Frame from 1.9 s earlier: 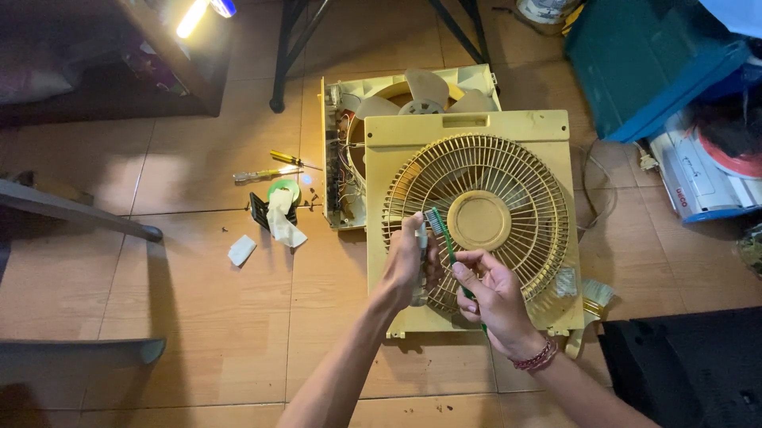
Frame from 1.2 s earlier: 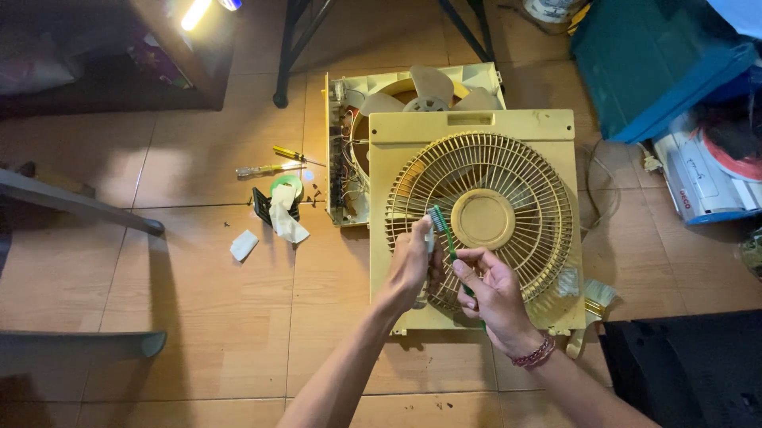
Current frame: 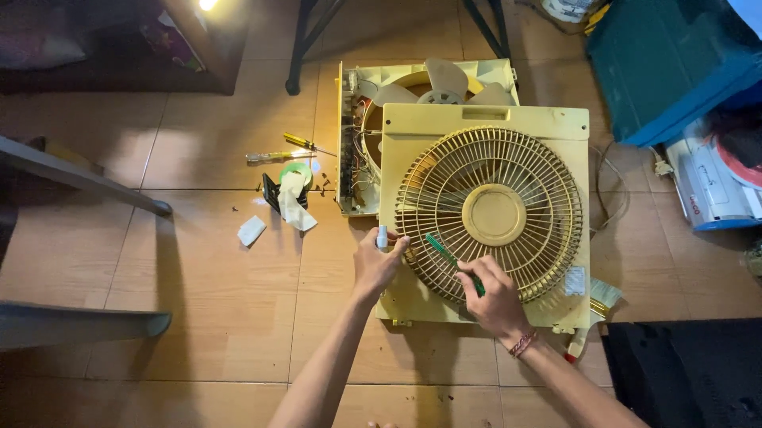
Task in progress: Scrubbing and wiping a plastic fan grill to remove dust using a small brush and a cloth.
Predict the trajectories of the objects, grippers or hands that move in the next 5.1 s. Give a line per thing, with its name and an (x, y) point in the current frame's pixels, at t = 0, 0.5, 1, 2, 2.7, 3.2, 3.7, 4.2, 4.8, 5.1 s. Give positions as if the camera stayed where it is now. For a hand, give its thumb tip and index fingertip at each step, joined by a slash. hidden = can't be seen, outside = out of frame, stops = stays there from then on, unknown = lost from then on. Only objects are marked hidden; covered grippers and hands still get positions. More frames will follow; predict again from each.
green toothbrush: (457, 265) (463, 269) (461, 276) (469, 286) (472, 292) (491, 295) (497, 298) (497, 298) (504, 297) (505, 295)
small clear spray bottle: (382, 244) (384, 245) (383, 245) (389, 245) (398, 248) stops
left hand: (411, 242)/(400, 241) (411, 241)/(400, 241) (411, 243)/(400, 242) (409, 243)/(402, 240) (431, 249)/(400, 240) stops
right hand: (457, 274)/(460, 268) (464, 279)/(466, 273) (461, 284)/(461, 278) (471, 294)/(471, 292) (477, 300)/(477, 297) (495, 300)/(496, 301) (504, 304)/(506, 305) (504, 304)/(507, 306) (511, 301)/(512, 304) (511, 298)/(512, 301)

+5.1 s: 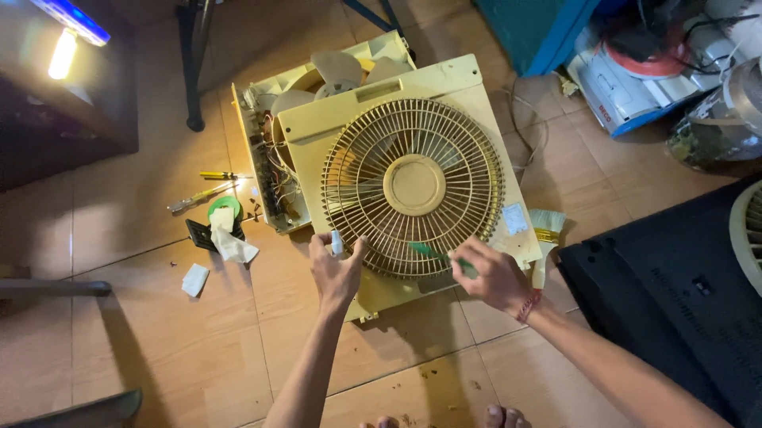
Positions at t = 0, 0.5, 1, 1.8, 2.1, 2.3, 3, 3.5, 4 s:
green toothbrush: (449, 258) (446, 267) (441, 252) (451, 265) (452, 263) (452, 264) (451, 267) (453, 269) (474, 255)
small clear spray bottle: (337, 247) (338, 248) (338, 247) (339, 248) (339, 247) (342, 249) (351, 251) stops
left hand: (367, 239)/(338, 239) (364, 240)/(338, 239) (364, 238)/(337, 236) (364, 238)/(336, 238) (364, 237)/(336, 235) (360, 239)/(336, 236) (385, 240)/(338, 236) stops
right hand: (454, 259)/(457, 261) (452, 271)/(455, 272) (445, 255)/(449, 256) (454, 273)/(458, 272) (455, 267)/(458, 267) (456, 268)/(457, 267) (451, 275)/(454, 272) (456, 278)/(460, 276) (476, 261)/(476, 261)

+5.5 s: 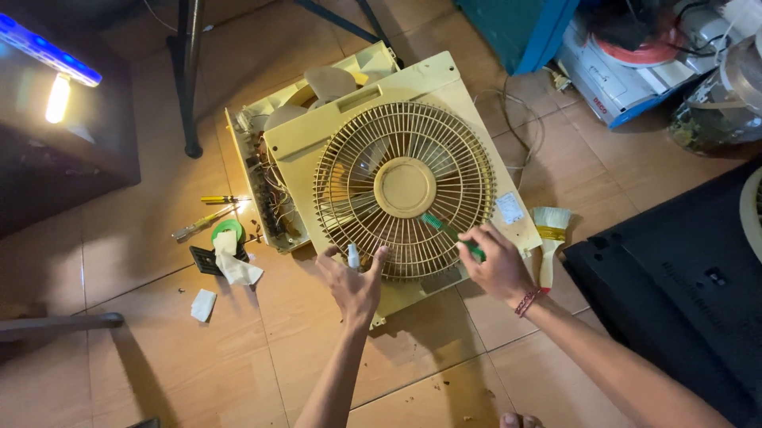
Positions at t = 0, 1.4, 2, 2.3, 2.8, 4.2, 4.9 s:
green toothbrush: (456, 238) (427, 174) (431, 183) (427, 208) (423, 208) (422, 232) (408, 221)
right hand: (461, 244)/(462, 241) (426, 180)/(429, 179) (433, 193)/(433, 187) (434, 217)/(430, 211) (427, 217)/(425, 211) (430, 241)/(426, 234) (413, 230)/(410, 225)

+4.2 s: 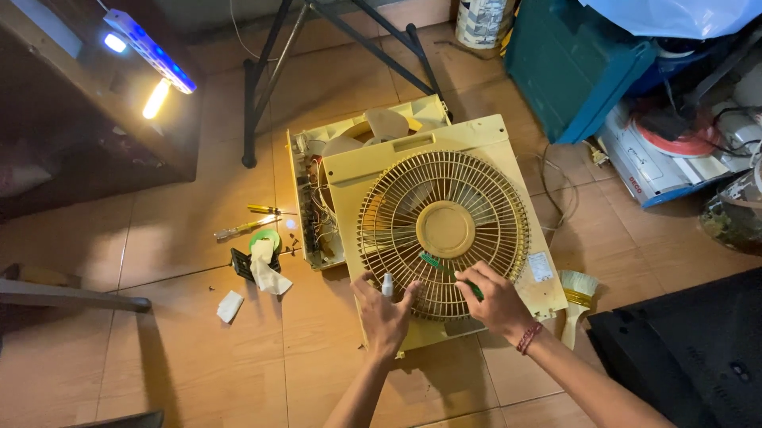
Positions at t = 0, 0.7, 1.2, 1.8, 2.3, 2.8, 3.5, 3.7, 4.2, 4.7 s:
green toothbrush: (455, 276) (443, 263) (459, 264) (409, 295) (317, 333) (287, 359) (330, 306) (386, 293) (400, 290) (401, 289)
small clear spray bottle: (387, 288) (388, 288) (385, 288) (363, 303) (295, 340) (273, 367) (312, 298) (371, 277) (397, 272) (399, 271)
crumpled white wiping tissue: (269, 277) (269, 277) (269, 277) (269, 277) (269, 277) (266, 286) (351, 263) (406, 254) (446, 207) (440, 251)
left hand: (421, 281)/(372, 275) (422, 283)/(370, 275) (415, 283)/(372, 274) (381, 288)/(377, 290) (315, 329)/(310, 317) (287, 357)/(290, 348) (330, 289)/(331, 283) (390, 279)/(392, 262) (406, 279)/(412, 261) (406, 280)/(407, 261)
right hand: (461, 286)/(459, 278) (447, 272)/(445, 267) (459, 271)/(459, 270) (404, 287)/(408, 282) (325, 325)/(316, 325) (279, 311)/(264, 300) (367, 269)/(361, 254) (398, 266)/(400, 258) (441, 219)/(429, 210) (454, 271)/(427, 260)

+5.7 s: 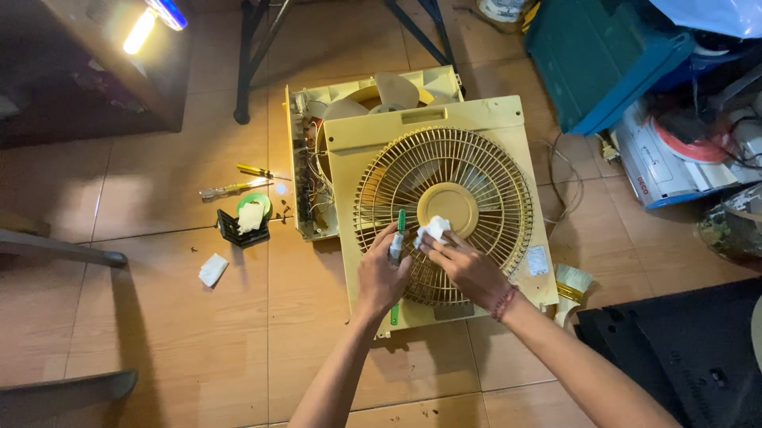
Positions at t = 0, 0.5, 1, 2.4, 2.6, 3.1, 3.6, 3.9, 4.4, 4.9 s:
crumpled white wiping tissue: (432, 231) (434, 188) (463, 190) (469, 190) (469, 217) (444, 230) (440, 185) (416, 222) (456, 209) (468, 226)
right hand: (441, 253)/(424, 249) (432, 204)/(417, 199) (467, 205)/(452, 201) (477, 201)/(463, 192) (479, 226)/(466, 219) (451, 240)/(436, 234) (445, 195)/(432, 191) (425, 231)/(410, 228) (471, 219)/(459, 219) (471, 238)/(461, 230)

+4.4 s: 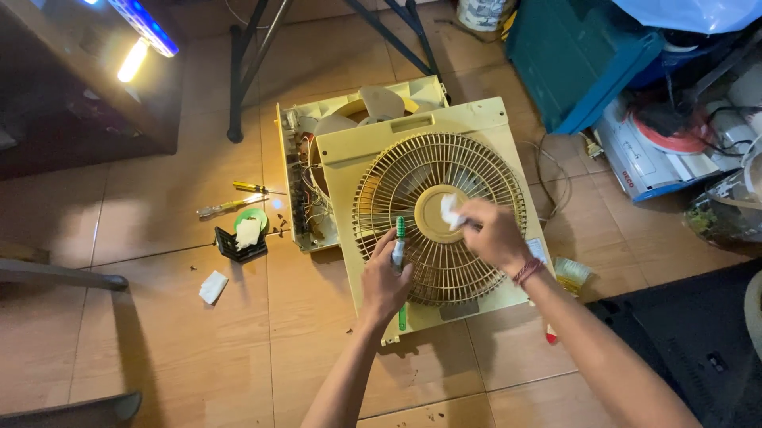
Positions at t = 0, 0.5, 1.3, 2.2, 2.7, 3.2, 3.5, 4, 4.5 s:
green toothbrush: (401, 272) (403, 272) (401, 273) (399, 274) (405, 273) (427, 272) (428, 278) (426, 298) (457, 284)
small clear spray bottle: (398, 253) (399, 254) (398, 255) (395, 256) (400, 259) (414, 276) (413, 283) (408, 307) (411, 309)
crumpled white wiping tissue: (451, 212) (464, 227) (457, 179) (445, 242) (490, 231) (488, 241) (457, 271) (447, 324) (442, 311)
left hand: (406, 264)/(410, 242) (406, 265)/(409, 240) (405, 267)/(406, 242) (402, 266)/(407, 242) (410, 267)/(415, 241) (428, 267)/(434, 240) (426, 265)/(435, 239) (426, 287)/(433, 252) (425, 279)/(428, 254)
right hand: (467, 221)/(455, 221) (468, 239)/(458, 232) (462, 192)/(453, 188) (458, 254)/(448, 260) (485, 245)/(475, 243) (475, 251)/(466, 250) (454, 267)/(444, 267) (444, 319)/(437, 322) (458, 303)/(453, 308)

